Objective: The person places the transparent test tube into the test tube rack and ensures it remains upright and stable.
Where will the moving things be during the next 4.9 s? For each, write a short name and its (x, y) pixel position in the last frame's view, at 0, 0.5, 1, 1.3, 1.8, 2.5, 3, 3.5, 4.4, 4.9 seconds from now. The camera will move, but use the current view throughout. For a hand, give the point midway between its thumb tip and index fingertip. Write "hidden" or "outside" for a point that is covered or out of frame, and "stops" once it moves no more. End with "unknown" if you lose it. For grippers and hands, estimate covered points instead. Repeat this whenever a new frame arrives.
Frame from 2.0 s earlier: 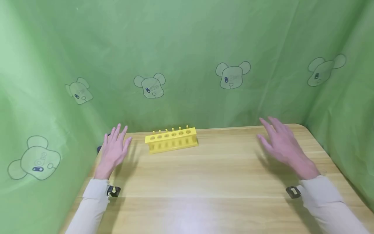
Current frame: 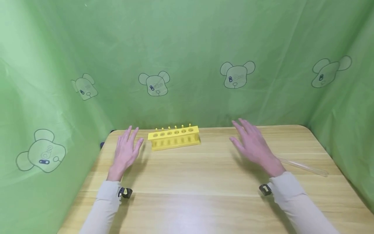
left hand: (150, 133) (153, 133) (155, 134) (157, 134) (159, 135) (161, 135) (164, 135) (166, 134) (170, 133) (171, 133)
right hand: (241, 129) (234, 128) (226, 127) (223, 126) (217, 127) (210, 127) (206, 128) (202, 129) (194, 131) (192, 132)

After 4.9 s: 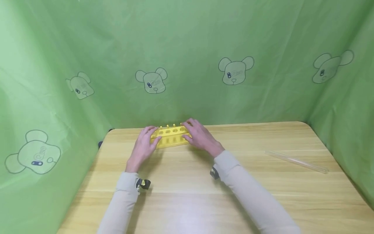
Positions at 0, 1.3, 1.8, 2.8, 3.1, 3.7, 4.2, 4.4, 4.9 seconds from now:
yellow test tube rack: (172, 136) (172, 135) (172, 136) (172, 136) (172, 135) (174, 135) (176, 135) (178, 135) (182, 135)
left hand: (169, 132) (171, 132) (171, 132) (171, 132) (171, 132) (173, 132) (175, 131) (177, 131) (180, 131)
right hand: (191, 130) (189, 130) (189, 130) (189, 129) (189, 129) (191, 130) (194, 130) (195, 130) (199, 129)

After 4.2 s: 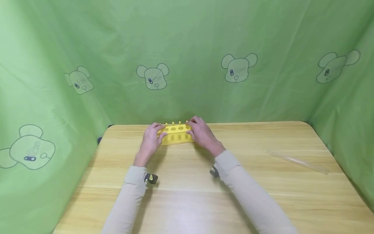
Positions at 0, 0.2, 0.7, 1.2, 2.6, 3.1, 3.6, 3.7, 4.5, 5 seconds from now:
yellow test tube rack: (177, 133) (178, 133) (182, 133) (186, 132) (198, 134) (200, 135) (202, 136) (202, 136) (203, 138) (204, 139)
left hand: (176, 129) (177, 129) (181, 129) (185, 128) (197, 129) (199, 130) (200, 131) (200, 131) (202, 134) (202, 135)
right hand: (195, 128) (196, 128) (200, 127) (204, 127) (217, 129) (219, 130) (221, 131) (221, 131) (223, 134) (223, 135)

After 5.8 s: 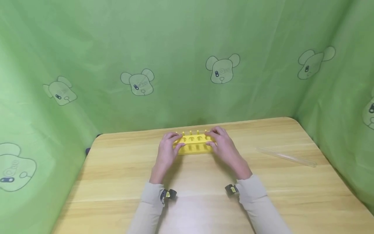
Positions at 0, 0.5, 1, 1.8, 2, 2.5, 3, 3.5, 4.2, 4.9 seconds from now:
right hand: (214, 138) (214, 138) (215, 137) (224, 133) (228, 132) (237, 131) (243, 132) (249, 132) (257, 134) (266, 138)

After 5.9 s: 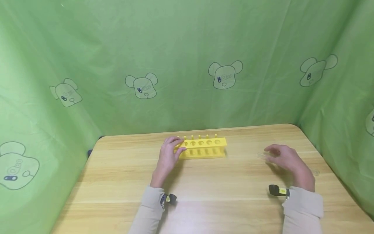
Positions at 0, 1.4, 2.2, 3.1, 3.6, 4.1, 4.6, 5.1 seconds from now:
transparent test tube: (289, 164) (288, 163) (289, 164) (288, 162) (289, 162) (285, 157) (282, 154) (280, 150)
right hand: (273, 154) (275, 157) (274, 157) (273, 155) (275, 150) (278, 144) (278, 140) (281, 134)

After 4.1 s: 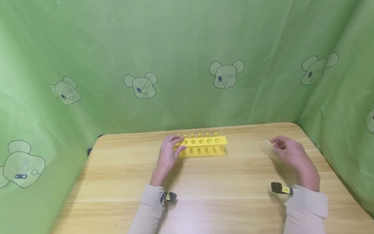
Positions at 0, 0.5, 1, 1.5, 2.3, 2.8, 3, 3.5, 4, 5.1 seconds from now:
transparent test tube: (286, 158) (282, 156) (280, 152) (278, 147) (275, 143) (274, 141) (273, 140) (272, 138) (272, 136) (272, 132)
right hand: (279, 145) (279, 140) (282, 135) (284, 132) (285, 130) (284, 129) (283, 128) (283, 126) (284, 124) (284, 120)

